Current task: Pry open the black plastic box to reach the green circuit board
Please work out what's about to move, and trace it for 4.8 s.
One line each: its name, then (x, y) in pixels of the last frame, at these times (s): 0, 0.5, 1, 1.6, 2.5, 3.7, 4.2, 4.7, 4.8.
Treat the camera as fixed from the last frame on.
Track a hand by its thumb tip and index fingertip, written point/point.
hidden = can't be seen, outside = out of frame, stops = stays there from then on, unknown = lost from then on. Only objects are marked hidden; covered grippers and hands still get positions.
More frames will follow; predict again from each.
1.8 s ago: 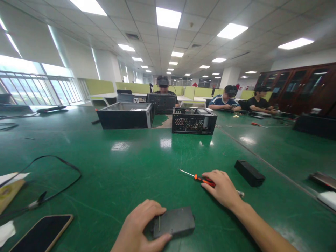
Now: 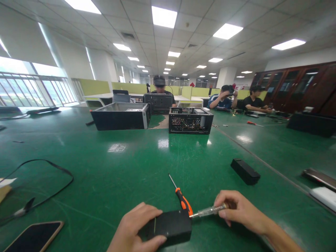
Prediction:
black plastic box with circuit board: (171, 230) (188, 227) (187, 230) (187, 231) (188, 230) (190, 225) stops
black plastic lid: (171, 224) (188, 221) (187, 225) (188, 224) (188, 224) (191, 218) stops
clear-handled tester screwdriver: (209, 211) (220, 220) (218, 220) (220, 222) (220, 226) (227, 239) (227, 239) (219, 222) (218, 221)
left hand: (165, 236)/(164, 216) (185, 235)/(184, 213) (182, 236)/(183, 215) (178, 235)/(182, 204) (168, 236)/(168, 194) (171, 234)/(169, 198) (107, 204)/(112, 190) (82, 200)/(90, 187) (117, 207)/(121, 193)
right hand: (220, 214)/(216, 211) (224, 230)/(217, 217) (221, 228)/(215, 210) (227, 221)/(221, 201) (219, 223)/(220, 191) (224, 232)/(222, 198) (298, 248)/(322, 191) (220, 248)/(227, 218) (228, 240)/(222, 216)

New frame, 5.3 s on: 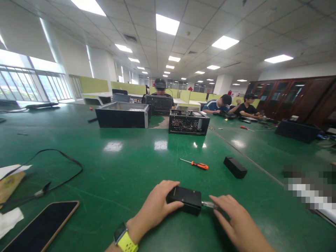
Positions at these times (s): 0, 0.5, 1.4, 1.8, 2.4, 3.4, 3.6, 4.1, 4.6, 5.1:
black plastic box with circuit board: (185, 201) (185, 200) (185, 200) (185, 201) (185, 201) (188, 202) (188, 201) (189, 203) (189, 205) (190, 207)
black plastic lid: (185, 196) (186, 195) (186, 195) (186, 196) (186, 196) (189, 198) (189, 197) (190, 199) (190, 201) (191, 203)
clear-handled tester screwdriver: (209, 205) (212, 208) (211, 203) (212, 207) (216, 211) (216, 196) (220, 202) (216, 202) (212, 203) (214, 206)
left hand: (181, 205)/(181, 183) (182, 207)/(182, 183) (182, 207)/(184, 189) (162, 180)/(163, 170) (160, 199)/(161, 183) (195, 208)/(197, 196) (194, 208)/(197, 195) (194, 209)/(198, 196) (195, 212)/(199, 198) (196, 214)/(199, 200)
right hand: (216, 209)/(206, 200) (213, 211)/(207, 204) (211, 206)/(209, 194) (251, 184)/(245, 159) (221, 219)/(219, 199) (218, 206)/(216, 208) (223, 201)/(230, 216) (217, 204)/(224, 215) (212, 204)/(219, 219) (216, 205)/(223, 229)

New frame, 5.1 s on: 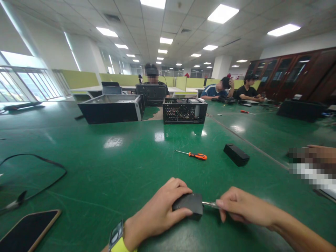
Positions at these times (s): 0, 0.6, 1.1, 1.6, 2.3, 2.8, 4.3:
black plastic lid: (186, 202) (187, 202) (186, 203) (185, 202) (186, 202) (185, 202) (180, 202)
clear-handled tester screwdriver: (213, 204) (225, 205) (223, 207) (214, 207) (213, 210) (214, 211) (210, 214)
left hand: (193, 214)/(196, 197) (192, 214)/(196, 196) (192, 214)/(196, 197) (192, 215)/(196, 197) (190, 214)/(196, 197) (192, 219)/(196, 193) (182, 214)/(183, 189)
right hand: (215, 201)/(224, 226) (228, 203)/(237, 225) (228, 209)/(237, 222) (214, 209)/(227, 220) (213, 196)/(208, 199) (220, 202)/(215, 196) (209, 218)/(205, 216)

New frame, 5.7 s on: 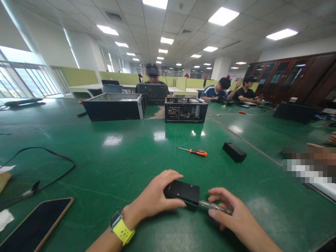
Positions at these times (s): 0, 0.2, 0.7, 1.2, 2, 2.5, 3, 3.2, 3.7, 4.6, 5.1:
black plastic lid: (183, 190) (183, 190) (183, 190) (182, 190) (182, 190) (175, 117) (136, 164) (135, 174) (136, 173) (181, 184) (180, 184)
clear-handled tester screwdriver: (211, 206) (213, 205) (207, 200) (208, 200) (209, 203) (205, 202) (204, 201) (207, 200) (209, 201) (218, 191) (227, 182)
left hand: (186, 207)/(184, 178) (182, 205)/(182, 179) (181, 200)/(181, 184) (179, 200)/(181, 183) (177, 200)/(178, 175) (120, 176)/(126, 168) (51, 174)/(59, 171) (99, 172)/(98, 170) (124, 178)/(141, 164) (165, 183)/(172, 184) (171, 199)/(170, 172)
right hand: (209, 208)/(209, 193) (210, 205)/(210, 205) (204, 201)/(206, 208) (206, 202)/(204, 208) (215, 200)/(212, 184) (206, 220)/(211, 189) (209, 217)/(212, 192) (211, 216)/(211, 193) (211, 211)/(205, 198) (179, 199)/(175, 183) (188, 193)/(182, 180)

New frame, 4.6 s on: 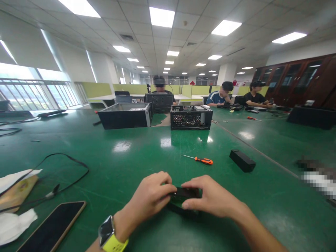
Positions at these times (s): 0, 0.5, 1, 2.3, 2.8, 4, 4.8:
black plastic box with circuit board: (185, 205) (184, 205) (185, 205) (182, 206) (182, 207) (186, 205) (202, 199)
black plastic lid: (185, 193) (184, 193) (186, 197) (182, 201) (182, 202) (187, 199) (203, 195)
clear-handled tester screwdriver: (221, 202) (227, 192) (227, 192) (227, 192) hidden (218, 191) (231, 196)
left hand: (169, 191)/(176, 192) (175, 208)/(174, 180) (173, 203)/(177, 187) (173, 210)/(175, 195) (173, 213)/(172, 198) (186, 208)/(184, 195) (199, 204)/(204, 191)
right hand: (182, 208)/(179, 192) (192, 202)/(186, 189) (195, 210)/(189, 196) (190, 219)/(183, 197) (200, 197)/(198, 184) (214, 198)/(210, 198) (232, 177)/(227, 185)

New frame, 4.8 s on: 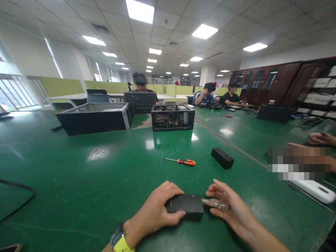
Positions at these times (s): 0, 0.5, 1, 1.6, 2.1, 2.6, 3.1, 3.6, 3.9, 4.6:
black plastic box with circuit board: (184, 209) (183, 206) (185, 210) (185, 210) (174, 205) stops
black plastic lid: (185, 204) (184, 201) (185, 204) (185, 204) (174, 199) (174, 200) (174, 200) (169, 193) (166, 188) (165, 185)
clear-handled tester screwdriver: (212, 203) (214, 203) (215, 207) (211, 209) (202, 204) (200, 202) (201, 203) (197, 207) (193, 224) (187, 229)
left hand: (180, 215)/(186, 199) (183, 218)/(182, 184) (116, 210)/(120, 192) (125, 218)/(127, 196) (169, 207)/(169, 193) (168, 210)/(169, 195) (163, 214)/(162, 183) (57, 221)/(67, 204) (101, 224)/(106, 203) (156, 184)/(161, 187)
right hand: (213, 178)/(209, 187) (233, 191)/(220, 188) unknown

